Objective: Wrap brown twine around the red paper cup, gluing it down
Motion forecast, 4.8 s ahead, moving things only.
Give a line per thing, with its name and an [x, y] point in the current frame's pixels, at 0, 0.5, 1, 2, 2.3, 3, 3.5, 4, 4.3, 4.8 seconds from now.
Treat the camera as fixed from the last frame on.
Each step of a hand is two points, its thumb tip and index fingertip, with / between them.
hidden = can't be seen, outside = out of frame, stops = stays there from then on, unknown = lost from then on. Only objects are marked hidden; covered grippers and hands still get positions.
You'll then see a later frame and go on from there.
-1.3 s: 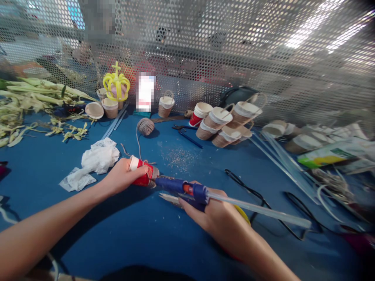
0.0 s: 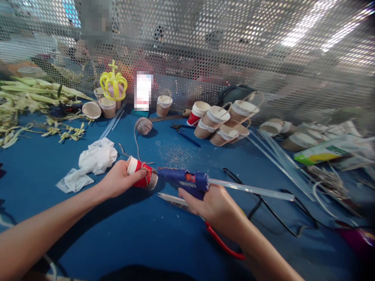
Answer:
blue hot glue gun: [187, 180] [188, 177] [189, 177] [187, 184] [187, 184] [185, 187] [185, 188] [194, 178] stops
left hand: [148, 171]/[149, 176] [147, 174]/[149, 179] [147, 177]/[149, 180] [149, 171]/[150, 176] [149, 171]/[149, 176] [149, 170]/[150, 175] [149, 170]/[150, 176] [145, 180]/[138, 189] [146, 183]/[140, 192] [146, 182]/[139, 193]
right hand: [180, 189]/[183, 192] [180, 186]/[184, 191] [180, 186]/[188, 193] [183, 194]/[182, 194] [182, 191]/[181, 191] [182, 193]/[184, 196] [183, 195]/[184, 197] [187, 187]/[190, 192] stops

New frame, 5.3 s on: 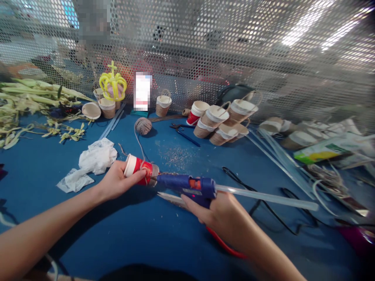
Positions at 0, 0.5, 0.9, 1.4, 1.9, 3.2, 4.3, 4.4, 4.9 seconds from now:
red paper cup: [142, 171] [141, 170] [143, 174] [144, 175] [142, 172] [146, 182] [150, 187] stops
blue hot glue gun: [190, 187] [191, 184] [195, 175] [196, 170] [194, 148] hidden hidden hidden [192, 153]
strand of brown twine: [140, 144] [140, 144] [140, 144] [140, 144] [140, 144] [170, 161] [169, 156] [169, 155] [163, 155]
left hand: [147, 172]/[143, 182] [146, 172]/[141, 181] [145, 180]/[135, 191] [146, 182]/[135, 193] [144, 178]/[134, 190] [150, 179]/[150, 178] [153, 190]/[150, 194] [153, 191]/[148, 196] [150, 195]/[137, 204]
right hand: [187, 195]/[183, 194] [185, 193]/[187, 196] [185, 184]/[190, 195] [184, 182]/[189, 191] [191, 152]/[194, 159] [168, 149]/[172, 157] [166, 146]/[170, 155] [166, 147]/[169, 157] [160, 154]/[164, 162]

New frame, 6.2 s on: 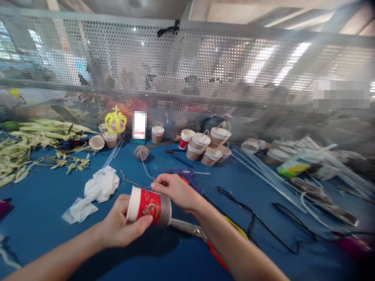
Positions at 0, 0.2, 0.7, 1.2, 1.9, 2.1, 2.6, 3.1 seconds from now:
red paper cup: [149, 207] [150, 207] [141, 192] [146, 193] [151, 192] [151, 193] [149, 195] [147, 192]
strand of brown twine: [152, 181] [152, 182] [144, 169] stops
left hand: [149, 214]/[133, 226] [150, 217]/[134, 229] [146, 182]/[146, 186] [144, 185]/[150, 187] [154, 193]/[156, 195] [157, 200]/[156, 205] [153, 188]/[151, 200] [148, 189]/[138, 203]
right hand: [151, 186]/[156, 191] [151, 185]/[154, 191] [158, 191]/[161, 192] [164, 201]/[170, 205] [170, 178]/[167, 180] [164, 177]/[154, 179] [176, 167]/[171, 173] [190, 183]/[190, 182]

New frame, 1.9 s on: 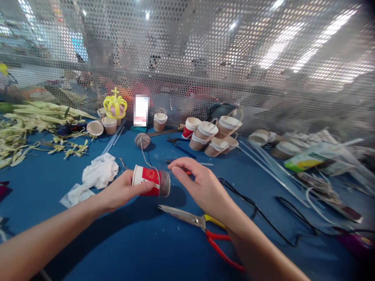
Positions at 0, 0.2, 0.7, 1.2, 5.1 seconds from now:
red paper cup: [151, 182] [151, 183] [149, 185] [147, 182] [142, 175]
left hand: [155, 183]/[156, 185] [158, 191]/[156, 195] [153, 178]/[151, 189] [149, 179]/[137, 192] [144, 176]/[145, 187]
right hand: [172, 168]/[169, 171] [166, 167]/[154, 168] [179, 157]/[173, 163] [192, 173]/[191, 172] unknown

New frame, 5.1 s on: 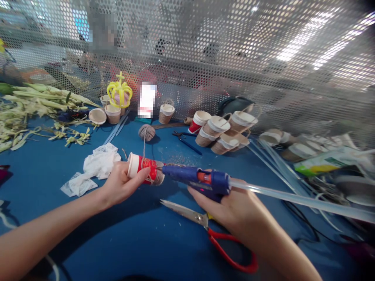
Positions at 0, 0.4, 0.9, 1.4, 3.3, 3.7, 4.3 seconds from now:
blue hot glue gun: hidden [198, 174] [200, 180] [198, 185] [192, 189] [198, 184] [195, 148]
left hand: [149, 170]/[149, 181] [149, 174]/[141, 187] [148, 170]/[147, 183] [148, 165]/[146, 180] [145, 161]/[141, 176] unknown

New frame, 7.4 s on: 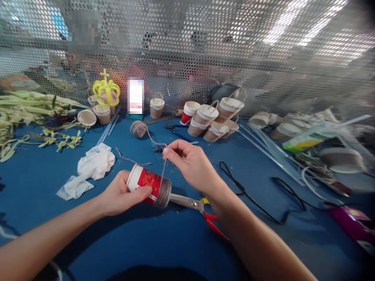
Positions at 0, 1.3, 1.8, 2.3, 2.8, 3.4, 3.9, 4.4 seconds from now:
red paper cup: [149, 186] [146, 185] [144, 183] [143, 175] [141, 169] stops
strand of brown twine: [165, 155] [156, 159] [154, 160] [149, 145] stops
left hand: [151, 189]/[144, 197] [147, 191]/[135, 205] [146, 188]/[135, 201] [145, 180]/[139, 191] [145, 173]/[149, 176] [144, 175]/[148, 179] [145, 176]/[150, 178] [145, 178]/[151, 180]
right hand: [164, 150]/[166, 157] [155, 159]/[156, 166] [154, 160]/[156, 166] [160, 152]/[161, 161] [155, 170]/[155, 159] [155, 170]/[155, 160] [157, 169]/[156, 159] [158, 167]/[157, 159]

